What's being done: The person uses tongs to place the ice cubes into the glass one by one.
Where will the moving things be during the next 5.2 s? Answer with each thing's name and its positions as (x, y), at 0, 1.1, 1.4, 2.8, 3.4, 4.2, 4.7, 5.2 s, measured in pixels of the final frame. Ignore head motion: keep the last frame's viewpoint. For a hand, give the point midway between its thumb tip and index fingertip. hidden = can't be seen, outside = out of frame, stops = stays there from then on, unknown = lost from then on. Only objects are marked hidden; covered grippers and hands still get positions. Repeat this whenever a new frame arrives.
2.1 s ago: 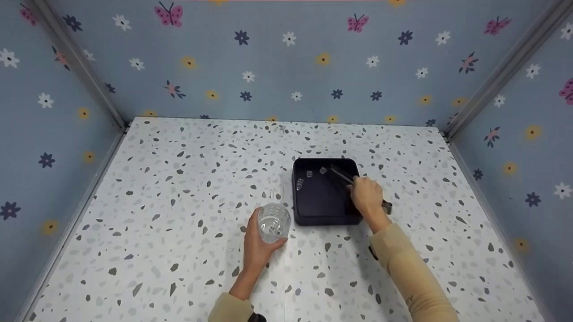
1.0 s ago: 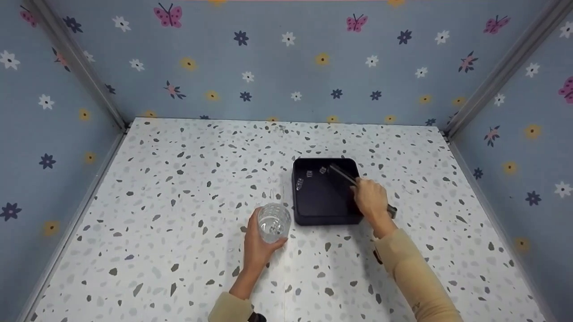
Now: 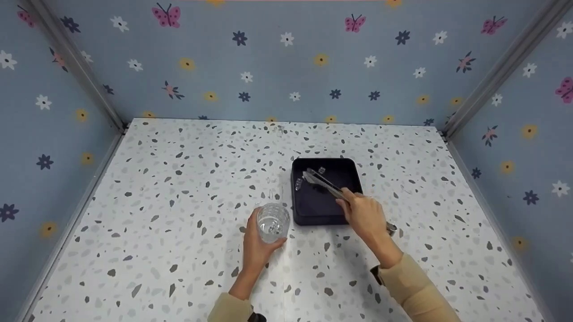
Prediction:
metal tongs: (347, 198) (328, 220) (326, 223) (343, 212) (353, 202) (357, 195) (354, 190) (353, 186)
clear ice cube: (308, 175) (282, 198) (280, 202) hidden hidden hidden hidden hidden
right hand: (334, 191) (315, 213) (313, 217) (329, 203) (341, 194) (345, 187) (343, 184) (342, 182)

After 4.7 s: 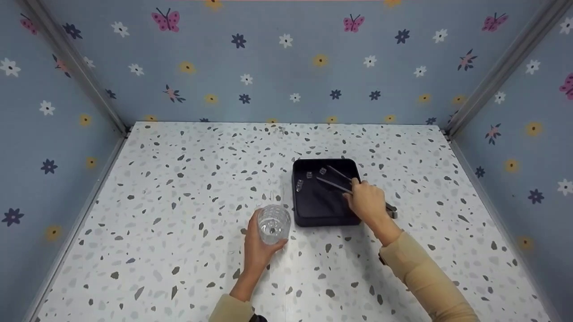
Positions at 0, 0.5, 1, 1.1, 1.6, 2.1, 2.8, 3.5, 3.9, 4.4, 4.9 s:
metal tongs: (355, 191) (354, 187) (352, 184) (352, 184) (351, 184) (351, 184) (351, 185) (350, 187) (346, 191) (336, 205) (328, 221)
clear ice cube: (322, 171) (322, 171) (322, 171) (322, 171) (322, 171) (322, 172) (321, 172) (317, 171) (310, 172) (295, 186) (281, 204)
right hand: (343, 184) (342, 183) (340, 181) (340, 181) (338, 179) (339, 179) (339, 179) (338, 181) (333, 185) (322, 201) (312, 216)

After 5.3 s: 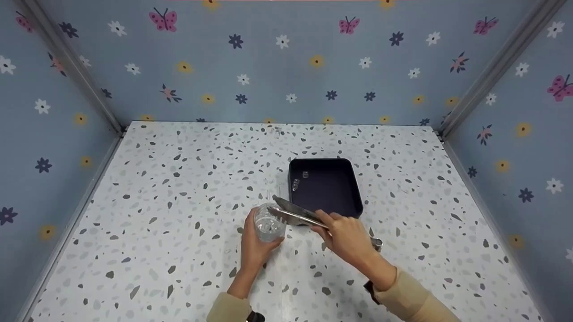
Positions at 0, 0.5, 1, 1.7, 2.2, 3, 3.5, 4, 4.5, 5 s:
metal tongs: (323, 224) (331, 218) (343, 204) (345, 187) (340, 184) stops
right hand: (307, 217) (315, 211) (328, 196) (332, 178) (327, 178) stops

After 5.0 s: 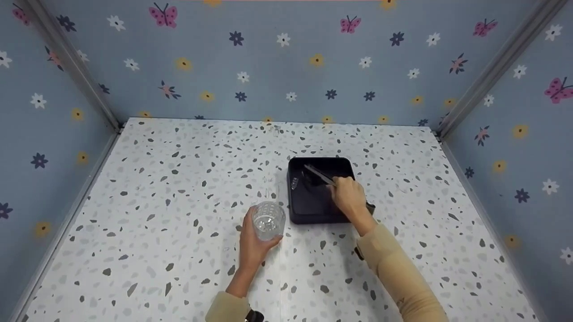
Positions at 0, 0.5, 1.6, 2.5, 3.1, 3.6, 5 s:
metal tongs: (338, 187) (338, 193) (326, 221) (325, 226) (336, 212) (343, 203) (336, 192)
clear ice cube: (305, 171) (301, 173) (278, 201) hidden hidden hidden hidden
right hand: (325, 180) (324, 189) (309, 214) (309, 217) (322, 204) (329, 195) (323, 184)

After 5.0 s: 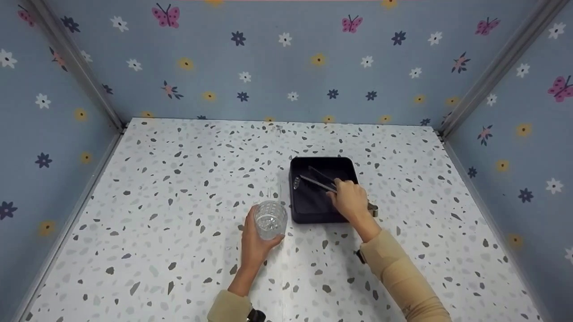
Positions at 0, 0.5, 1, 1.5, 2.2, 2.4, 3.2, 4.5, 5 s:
metal tongs: (338, 191) (335, 192) (332, 191) (331, 190) (330, 188) (330, 187) (334, 189) (326, 212) (321, 219)
clear ice cube: (297, 180) (297, 180) (297, 180) (299, 180) (299, 179) (299, 179) (300, 174) (279, 191) hidden
right hand: (325, 183) (322, 184) (319, 185) (317, 182) (316, 181) (317, 183) (321, 183) (309, 206) (304, 211)

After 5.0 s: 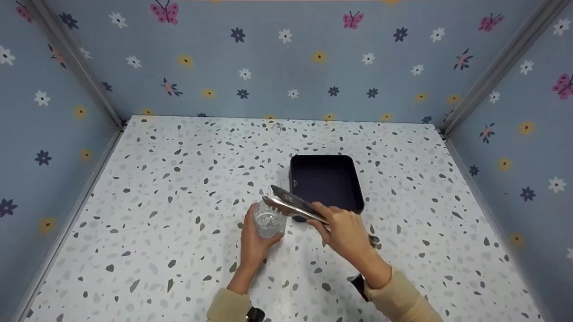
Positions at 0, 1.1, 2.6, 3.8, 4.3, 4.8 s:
metal tongs: (321, 217) (337, 198) (333, 194) (329, 193) stops
right hand: (304, 209) (322, 189) (321, 187) (317, 188) stops

